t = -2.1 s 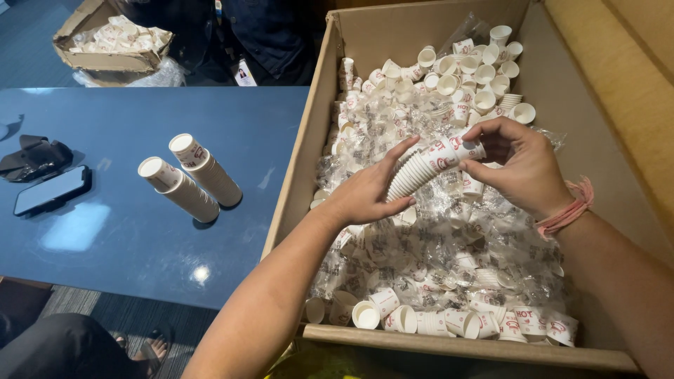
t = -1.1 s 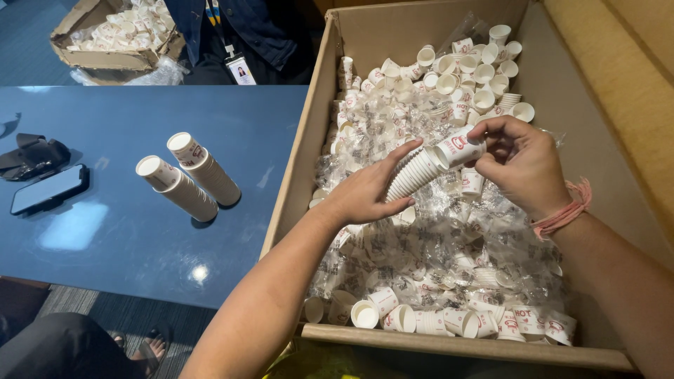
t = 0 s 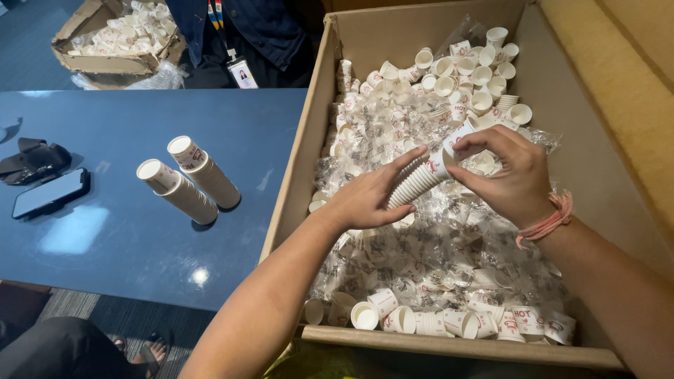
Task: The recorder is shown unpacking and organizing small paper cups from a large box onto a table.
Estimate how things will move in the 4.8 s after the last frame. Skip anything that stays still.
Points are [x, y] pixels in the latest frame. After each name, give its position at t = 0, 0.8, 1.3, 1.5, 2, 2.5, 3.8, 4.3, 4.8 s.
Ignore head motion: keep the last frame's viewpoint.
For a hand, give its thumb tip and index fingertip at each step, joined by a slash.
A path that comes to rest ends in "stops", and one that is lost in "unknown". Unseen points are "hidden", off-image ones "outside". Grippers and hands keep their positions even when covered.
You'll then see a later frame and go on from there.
tall stack of white paper cups: [413, 184] [422, 209] [409, 189] [411, 178] [412, 183] [413, 183] [406, 181] [407, 182] [411, 194]
few nested white cups with red print: [451, 151] [445, 175] hidden hidden hidden hidden hidden hidden hidden
white paper cup with red print: hidden hidden hidden hidden hidden [457, 197] [451, 157] [444, 158] [439, 169]
left hand: [413, 208]/[420, 148] [420, 230]/[446, 181] [414, 211]/[417, 140] [410, 206]/[414, 144] [408, 208]/[421, 148] [407, 209]/[423, 150] [403, 207]/[414, 147] [404, 209]/[416, 149] [406, 224]/[428, 160]
right hand: [450, 166]/[458, 148] [446, 193]/[427, 164] [428, 204]/[418, 160] [436, 192]/[433, 140] [467, 201]/[458, 175] [467, 191]/[455, 169] [465, 162]/[461, 146] [457, 168]/[451, 156] [444, 184]/[443, 171]

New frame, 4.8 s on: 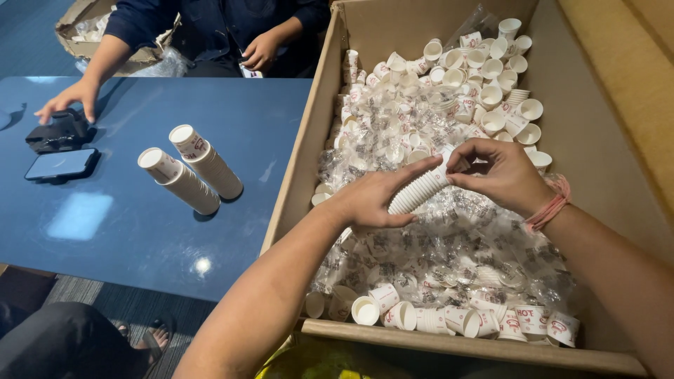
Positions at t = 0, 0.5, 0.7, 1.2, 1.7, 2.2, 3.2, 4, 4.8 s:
tall stack of white paper cups: [417, 191] [419, 192] [416, 187] [318, 159] [130, 264] [168, 231] [143, 213] [157, 212] [158, 209]
white paper cup with red print: [447, 165] [452, 161] [452, 150] hidden hidden hidden hidden hidden hidden
left hand: [412, 221]/[435, 155] [413, 222]/[436, 158] [418, 216]/[428, 154] [346, 175]/[291, 118] [131, 282]/[171, 237] [185, 257]/[211, 246] [172, 254]/[201, 230] [196, 248]/[211, 222] [307, 192]/[325, 186]
right hand: [452, 180]/[451, 167] [445, 178]/[460, 167] [442, 169]/[456, 158] [460, 183]/[459, 169] [468, 172]/[470, 165] [491, 155]/[494, 151] [494, 164]/[493, 161] [502, 167]/[496, 160] [511, 188]/[483, 176]

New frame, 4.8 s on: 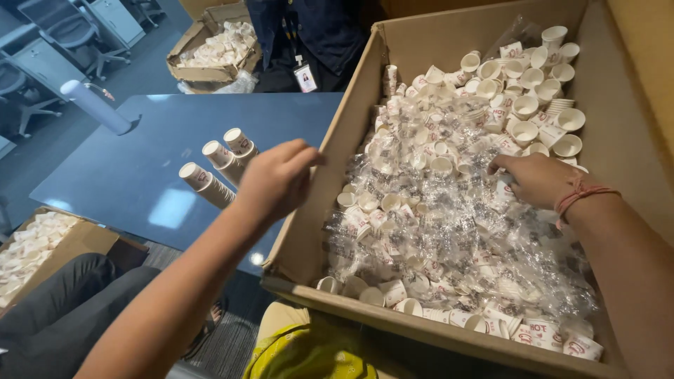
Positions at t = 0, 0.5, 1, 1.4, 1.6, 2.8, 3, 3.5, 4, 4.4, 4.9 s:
short stack of white paper cups: hidden [438, 182] [437, 177] [436, 181] [437, 187] [432, 170] [428, 161] [409, 140] [412, 149] [423, 162] [422, 164]
crumpled clear plastic wrapping: [500, 237] [500, 237] [500, 237] [500, 237] [500, 237] [500, 237] [500, 237] [470, 235] [463, 181] [430, 182] [430, 182]
left hand: [306, 167]/[320, 163] [453, 200]/[440, 162] [449, 201]/[438, 172] [453, 191]/[441, 182] [442, 202]/[434, 180] [444, 192]/[434, 168] [443, 172]/[430, 149] [431, 140]/[409, 120] [433, 151]/[413, 138] [439, 175]/[428, 153] [438, 177]/[427, 154]
right hand: [519, 187]/[493, 175] [451, 190]/[453, 181] [464, 174]/[466, 172] [553, 165]/[545, 145] [572, 197]/[544, 171] [455, 178]/[452, 173] [450, 191]/[436, 175] [455, 280]/[424, 263] [449, 220]/[444, 207] [454, 258]/[456, 254] [456, 268]/[451, 257]

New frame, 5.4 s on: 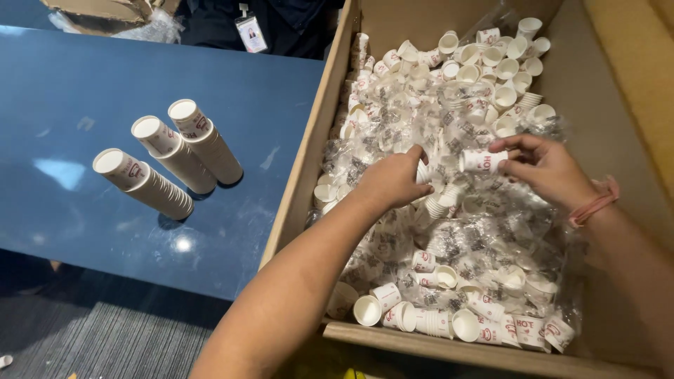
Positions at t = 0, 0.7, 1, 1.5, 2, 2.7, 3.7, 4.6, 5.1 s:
short stack of white paper cups: [422, 172] [438, 177] [446, 173] [444, 174] [441, 173] [444, 169] [443, 168] [442, 157] [440, 150]
few nested white cups with red print: [484, 161] [474, 159] [485, 143] [484, 146] [476, 152] [490, 141] [500, 128] hidden hidden
left hand: [431, 193]/[420, 161] [458, 198]/[452, 147] [467, 198]/[466, 133] [463, 196]/[460, 130] [460, 196]/[459, 128] [460, 195]/[458, 127] [457, 194]/[456, 126] [453, 184]/[450, 111] [455, 169]/[446, 125]
right hand: [501, 166]/[493, 150] [485, 169]/[490, 150] [493, 156]/[504, 139] [505, 155]/[507, 136] [488, 164]/[503, 134] [508, 153]/[512, 118] [524, 142]/[527, 127] [498, 168]/[479, 159] [456, 243]/[433, 230]

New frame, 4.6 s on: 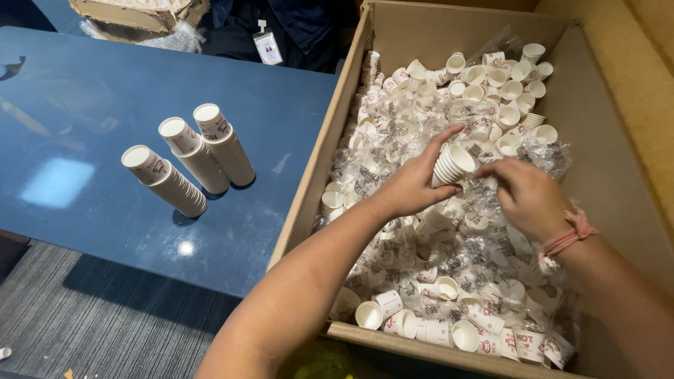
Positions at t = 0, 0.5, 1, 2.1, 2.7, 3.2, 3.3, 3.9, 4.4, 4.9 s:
short stack of white paper cups: [451, 166] [449, 161] [429, 162] [452, 178] [455, 182] [458, 180] [457, 181] [460, 176] stops
bunch of nested white HOT cups: hidden hidden [485, 174] [496, 158] [497, 161] [514, 149] [505, 154] [500, 154] [490, 162] [499, 150]
left hand: [461, 193]/[460, 124] [463, 179]/[456, 137] [435, 179]/[428, 143] [459, 200]/[466, 138] [461, 207]/[481, 142] [460, 207]/[470, 137] [461, 208]/[470, 132] [462, 200]/[469, 144] [462, 207]/[484, 136] [460, 204]/[468, 129]
right hand: [504, 181]/[486, 172] [460, 254]/[438, 240] [508, 173]/[506, 163] [507, 174]/[513, 158] [501, 178]/[524, 148] [523, 162]/[554, 138] [516, 167]/[543, 141] [524, 166]/[518, 154] [512, 171]/[512, 156] [516, 162]/[522, 150]

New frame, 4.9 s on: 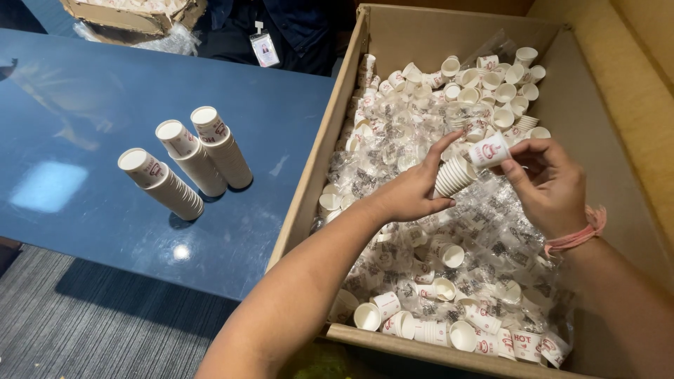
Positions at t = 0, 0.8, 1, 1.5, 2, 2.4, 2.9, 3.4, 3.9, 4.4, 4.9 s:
short stack of white paper cups: [453, 177] [448, 176] [450, 176] [447, 185] [449, 192] [447, 187] [456, 175] [452, 185] stops
small bunch of nested white cups: hidden hidden hidden hidden hidden hidden [511, 148] [481, 174] [467, 176] stops
crumpled clear plastic wrapping: [504, 225] [504, 225] [512, 189] [525, 197] stops
left hand: [452, 204]/[459, 130] [450, 203]/[457, 139] [453, 203]/[461, 142] [443, 211]/[461, 158] [436, 215]/[464, 171] [443, 213]/[464, 160] [474, 200]/[461, 140] [475, 195]/[469, 178] [465, 186]/[459, 166] [469, 196]/[462, 167] [471, 195]/[461, 167]
right hand: [506, 162]/[512, 151] [454, 265]/[444, 263] [460, 236]/[452, 232] [440, 264]/[450, 262] [444, 275]/[437, 256] [446, 263]/[445, 265] [529, 163]/[527, 156] [497, 189]/[490, 178] [478, 194]/[477, 184] [481, 196]/[483, 189] [478, 202]/[476, 187]

